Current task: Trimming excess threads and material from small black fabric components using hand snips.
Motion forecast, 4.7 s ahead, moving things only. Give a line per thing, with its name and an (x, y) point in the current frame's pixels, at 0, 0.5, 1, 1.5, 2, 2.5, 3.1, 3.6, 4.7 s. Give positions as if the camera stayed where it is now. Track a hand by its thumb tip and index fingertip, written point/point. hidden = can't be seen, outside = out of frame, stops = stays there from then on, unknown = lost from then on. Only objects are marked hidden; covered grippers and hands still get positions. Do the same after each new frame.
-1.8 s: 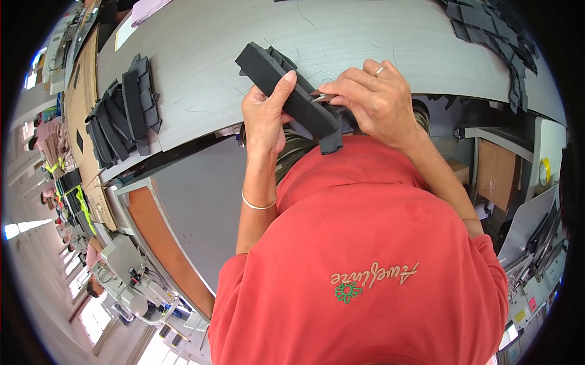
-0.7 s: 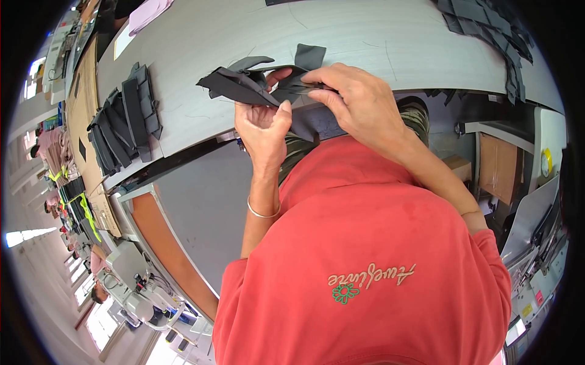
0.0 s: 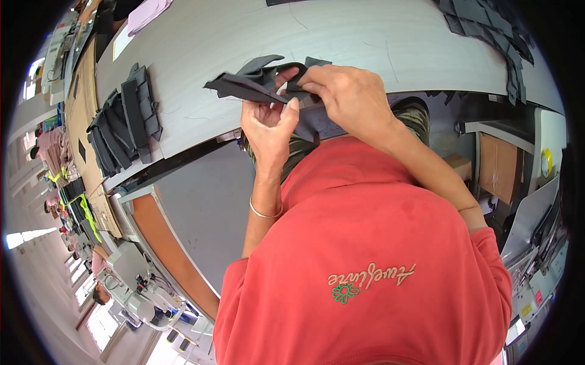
black fabric strip: (265, 89) (284, 79) (299, 91) (301, 91) (301, 92) (302, 93) (288, 90) (289, 90) (297, 93)
thread snips with yellow ribbon: (309, 89) (328, 68) (315, 53) (332, 40) (296, 38) (293, 33) (330, 72) (304, 106) (311, 79)
left hand: (294, 99)/(270, 72) (281, 83)/(281, 77) (290, 88)/(290, 79) (297, 89)/(289, 75) (303, 93)/(272, 60) (301, 98)/(276, 57) (268, 74)/(275, 74) (280, 74)/(279, 63) (298, 89)/(286, 62)
right hand: (312, 87)/(310, 83) (325, 71)/(318, 58) (314, 56)/(313, 47) (327, 45)/(319, 37) (299, 41)/(297, 30) (302, 38)/(302, 28) (326, 77)/(316, 68) (315, 106)/(309, 98) (312, 79)/(311, 75)

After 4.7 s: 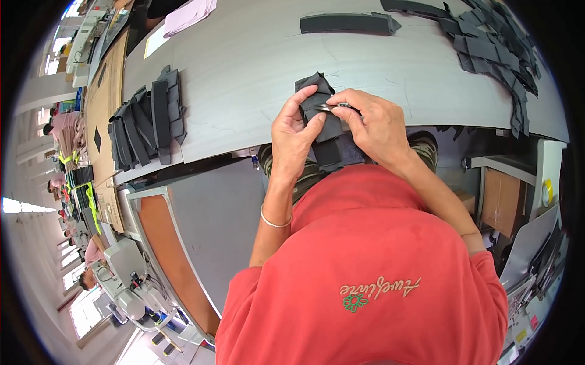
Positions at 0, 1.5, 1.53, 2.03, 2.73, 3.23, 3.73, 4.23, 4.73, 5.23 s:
black fabric strip: (322, 119) (322, 128) (320, 128) (319, 118) (319, 118) (323, 118) (324, 119) (336, 122) (327, 121) (321, 122)
thread snips with yellow ribbon: (336, 108) (355, 96) (358, 97) (355, 110) (354, 112) (344, 113) (350, 112) (351, 93) (371, 99) (359, 116)
left hand: (324, 115)/(315, 88) (321, 119)/(316, 106) (319, 118)/(313, 107) (328, 117)/(316, 93) (331, 122)/(319, 95) (338, 125)/(325, 92) (340, 125)/(326, 90) (347, 131)/(307, 79) (320, 99)/(320, 90) (314, 101)/(319, 99)
right hand: (338, 108)/(337, 103) (350, 101)/(349, 94) (353, 101)/(351, 94) (354, 111)/(352, 107) (353, 112)/(352, 109) (342, 115)/(339, 111) (340, 111)/(337, 108) (338, 95)/(341, 78) (348, 101)/(343, 91) (355, 113)/(342, 103)

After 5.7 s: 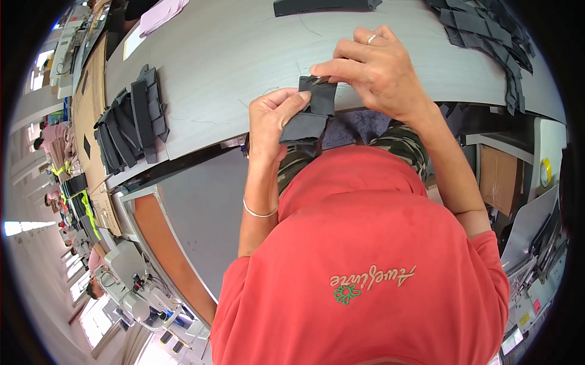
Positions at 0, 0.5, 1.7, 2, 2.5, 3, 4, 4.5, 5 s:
black fabric strip: (311, 111) (310, 113) (303, 89) (296, 87) (302, 89) (295, 87) (304, 92) (306, 91) (308, 88)
thread snips with yellow ribbon: (327, 78) (328, 78) (359, 67) (346, 90) (355, 90) (325, 113) (357, 86) (347, 95) (345, 106)
left hand: (305, 93)/(310, 96) (302, 93)/(307, 101) (303, 109)/(293, 101) (298, 100)/(286, 97) (303, 102)/(293, 100) (282, 92)/(276, 85) (269, 98)/(296, 84) (300, 98)/(300, 93) (312, 102)/(304, 90)
right hand: (335, 75)/(316, 69) (336, 73)/(331, 71) (354, 67)/(343, 57) (341, 96)/(331, 84) (329, 92)/(327, 84) (327, 113)/(318, 107) (348, 89)/(340, 80) (343, 95)/(336, 90) (336, 109)/(332, 99)

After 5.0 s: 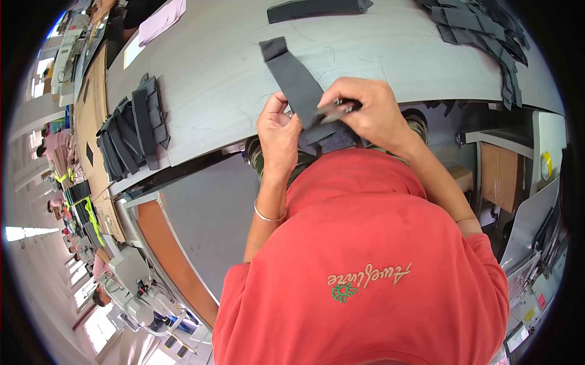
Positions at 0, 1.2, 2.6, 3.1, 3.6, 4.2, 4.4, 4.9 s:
black fabric strip: (302, 93) (298, 87) (309, 80) (316, 82) (318, 79) (326, 80) stops
thread snips with yellow ribbon: (338, 109) (397, 57) (337, 79) (358, 73) (454, 52) (363, 99) stops
left hand: (306, 107)/(298, 95) (302, 103)/(288, 79) (316, 92)/(297, 78) (325, 89)/(313, 72) (330, 92)/(319, 73) (338, 91)/(324, 74) stops
right hand: (329, 112)/(325, 102) (374, 60)/(372, 51) (329, 82)/(322, 65) (347, 79)/(347, 60) (445, 51)/(442, 40) (365, 103)/(362, 94) (364, 104)/(359, 95) (363, 103)/(353, 97)

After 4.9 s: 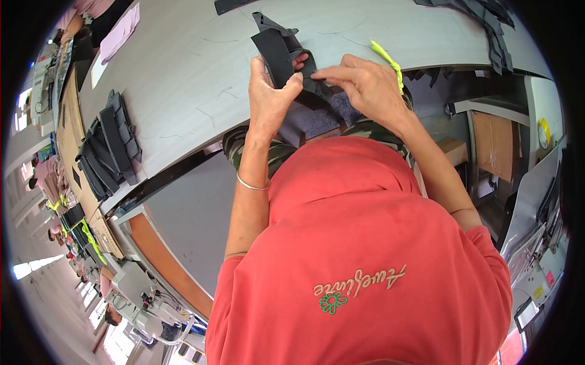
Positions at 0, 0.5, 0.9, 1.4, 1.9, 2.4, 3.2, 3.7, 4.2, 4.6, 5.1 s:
black fabric strip: (285, 62) (282, 62) (284, 63) (284, 64) (283, 64) (274, 73) (267, 80) stops
thread snips with yellow ribbon: (329, 80) (333, 76) (329, 79) (328, 79) (323, 76) (309, 78) (309, 66) (309, 73) (309, 79) (308, 85) (308, 80)
left hand: (300, 73)/(283, 54) (297, 71)/(283, 56) (300, 71)/(282, 54) (298, 69)/(283, 54) (295, 68)/(282, 55) (284, 71)/(270, 59) (273, 84)/(262, 58) stops
right hand: (333, 81)/(321, 77) (338, 76)/(331, 69) (336, 78)/(326, 72) (337, 76)/(328, 75) (331, 75)/(315, 69) (317, 78)/(302, 75) (311, 72)/(305, 62) (310, 92)/(311, 88) (309, 90)/(307, 84) (311, 83)/(313, 79) (311, 92)/(308, 87)

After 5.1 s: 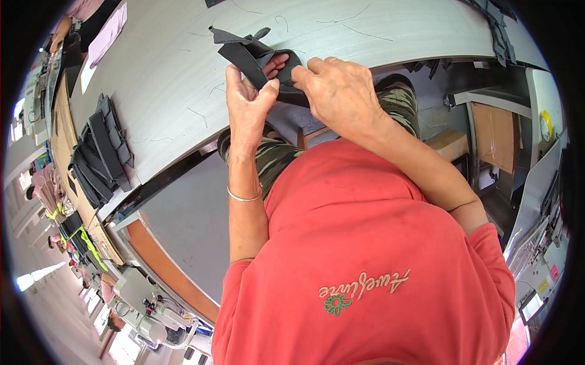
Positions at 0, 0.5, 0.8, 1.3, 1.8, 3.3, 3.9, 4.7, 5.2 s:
black fabric strip: (259, 71) (258, 69) (251, 74) (204, 122) (85, 143) hidden hidden hidden hidden
thread snips with yellow ribbon: (307, 72) (306, 67) (305, 64) outside (214, 98) (342, 8) (312, 13) (303, 53) (306, 20)
black fabric strip: (214, 3) (214, 3) (214, 3) (214, 3) (214, 3) (289, 43) (294, 56) (263, 83) (260, 86)
left hand: (271, 81)/(260, 50) (271, 79)/(257, 51) (266, 80)/(252, 56) (204, 136)/(198, 106) (90, 140)/(75, 147) (271, 83)/(256, 53) (267, 88)/(257, 63) (282, 97)/(278, 89) (283, 106)/(277, 91)
right hand: (310, 85)/(307, 79) (297, 79)/(302, 75) (307, 67)/(306, 59) (294, 2)/outside (226, 93)/(206, 97) (338, 11)/outside (312, 8)/(315, 12) (299, 57)/(297, 47) (303, 24)/(307, 21)

